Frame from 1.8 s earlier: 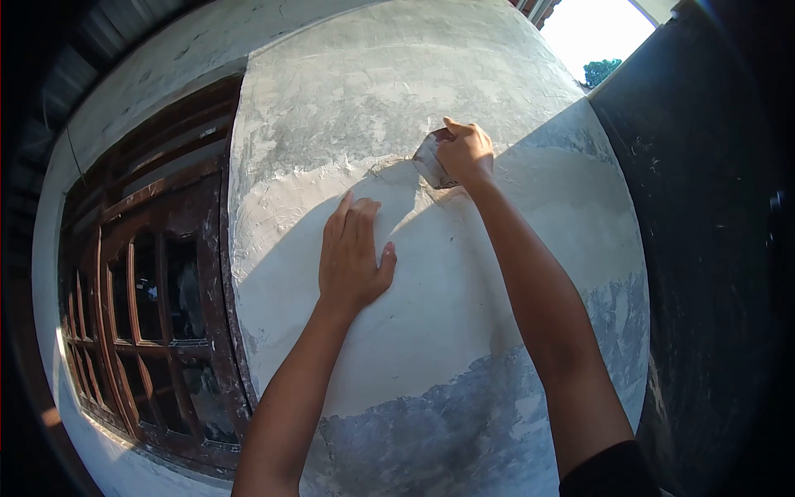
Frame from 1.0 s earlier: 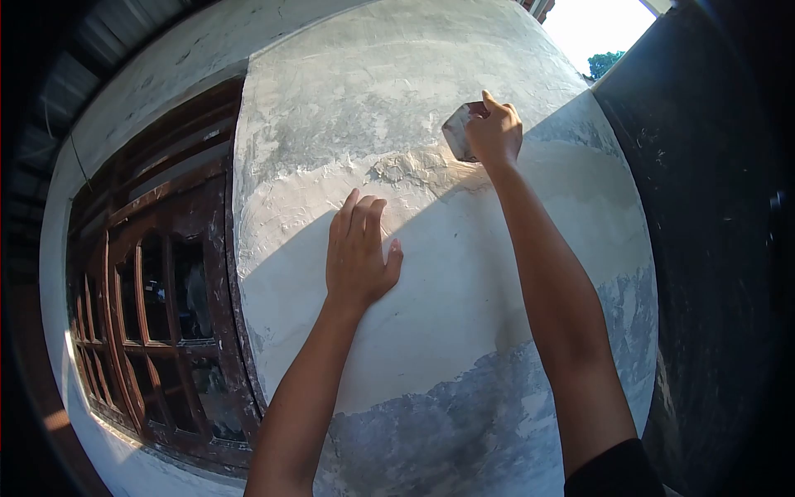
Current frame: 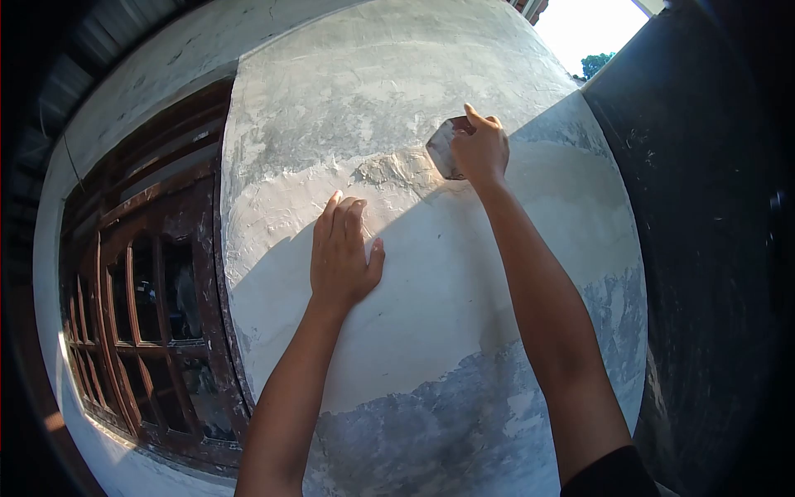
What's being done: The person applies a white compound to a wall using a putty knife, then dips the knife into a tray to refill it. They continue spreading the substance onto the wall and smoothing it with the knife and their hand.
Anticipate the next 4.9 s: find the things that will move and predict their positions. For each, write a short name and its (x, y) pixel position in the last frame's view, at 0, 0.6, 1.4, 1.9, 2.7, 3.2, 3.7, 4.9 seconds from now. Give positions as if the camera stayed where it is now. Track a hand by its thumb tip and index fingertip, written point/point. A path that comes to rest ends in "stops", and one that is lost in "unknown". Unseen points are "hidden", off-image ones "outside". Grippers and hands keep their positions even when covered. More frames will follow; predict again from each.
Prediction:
red plastic putty scraper: (448, 147) (440, 155) (456, 151) (399, 163) (400, 163) (448, 158) (462, 143) (436, 166)
right hand: (461, 139)/(463, 111) (455, 146)/(460, 118) (470, 140)/(475, 114) (414, 151)/(420, 121) (417, 153)/(424, 120) (461, 141)/(468, 126) (477, 135)/(486, 111) (448, 154)/(448, 128)

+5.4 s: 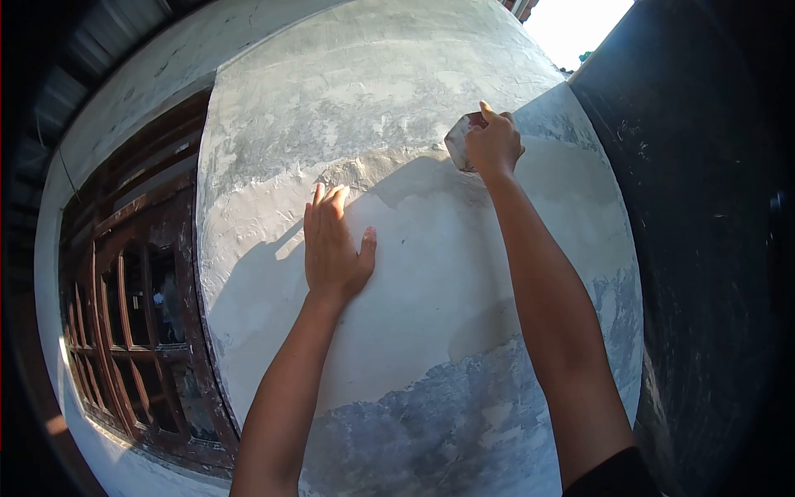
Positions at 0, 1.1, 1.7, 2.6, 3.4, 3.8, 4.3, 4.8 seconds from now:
red plastic putty scraper: (465, 140) (495, 188) (615, 278) (700, 396) outside outside outside outside
left hand: (366, 227)/(343, 187) (366, 233)/(350, 193) (563, 304)/(568, 272) (674, 392)/(676, 369) outside outside outside outside
right hand: (476, 130)/(479, 106) (514, 180)/(519, 148) (631, 268)/(635, 252) (708, 392)/(709, 387) outside outside outside outside

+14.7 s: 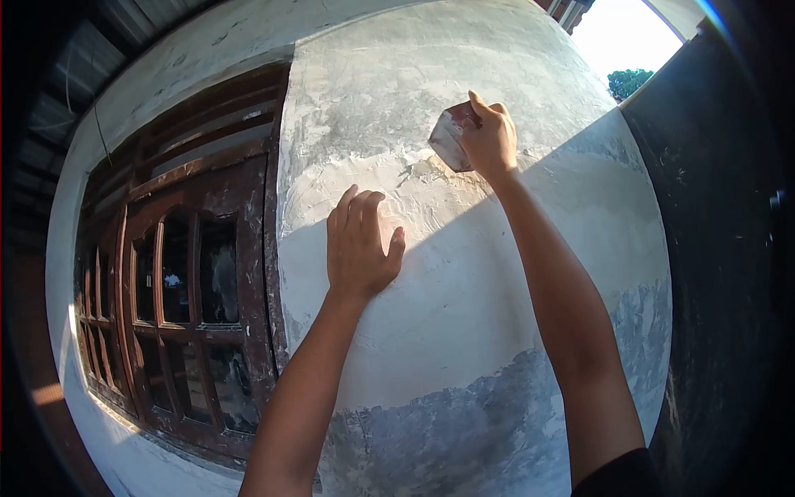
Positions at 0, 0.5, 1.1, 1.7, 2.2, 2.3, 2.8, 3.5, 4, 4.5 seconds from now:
red plastic putty scraper: (455, 137) (471, 149) (470, 140) (469, 143) (440, 168) (472, 151) (447, 162) (491, 161) (473, 150) (448, 158)
right hand: (468, 124)/(471, 94) (483, 135)/(485, 105) (477, 132)/(479, 103) (482, 133)/(488, 107) (456, 153)/(452, 124) (488, 143)/(491, 116) (467, 152)/(463, 123) (505, 152)/(518, 129) (491, 140)/(499, 116) (466, 148)/(470, 129)

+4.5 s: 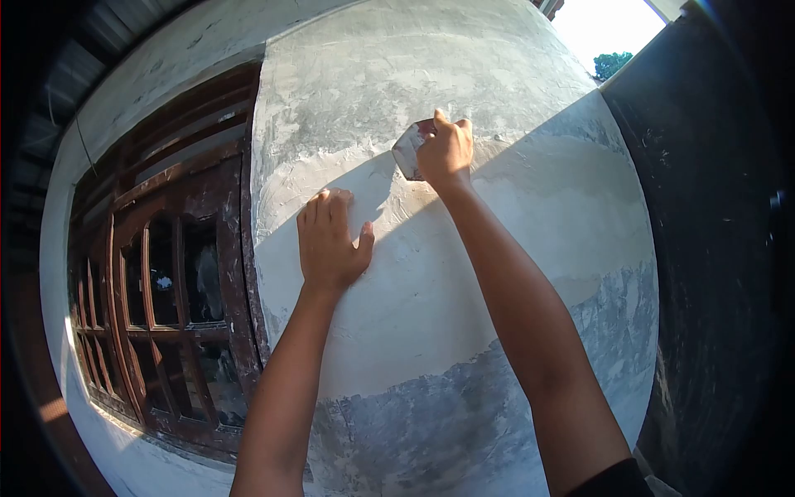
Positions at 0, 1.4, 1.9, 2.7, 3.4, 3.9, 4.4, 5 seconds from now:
red plastic putty scraper: (415, 148) (612, 248) (703, 305) (674, 445) outside outside outside outside
left hand: (363, 225)/(349, 195) (576, 282)/(568, 255) (680, 320)/(676, 298) (651, 445)/(655, 429) outside outside outside outside
right hand: (432, 137)/(437, 117) (626, 242)/(633, 232) (713, 302)/(719, 290) (681, 443)/(687, 435) outside outside outside outside

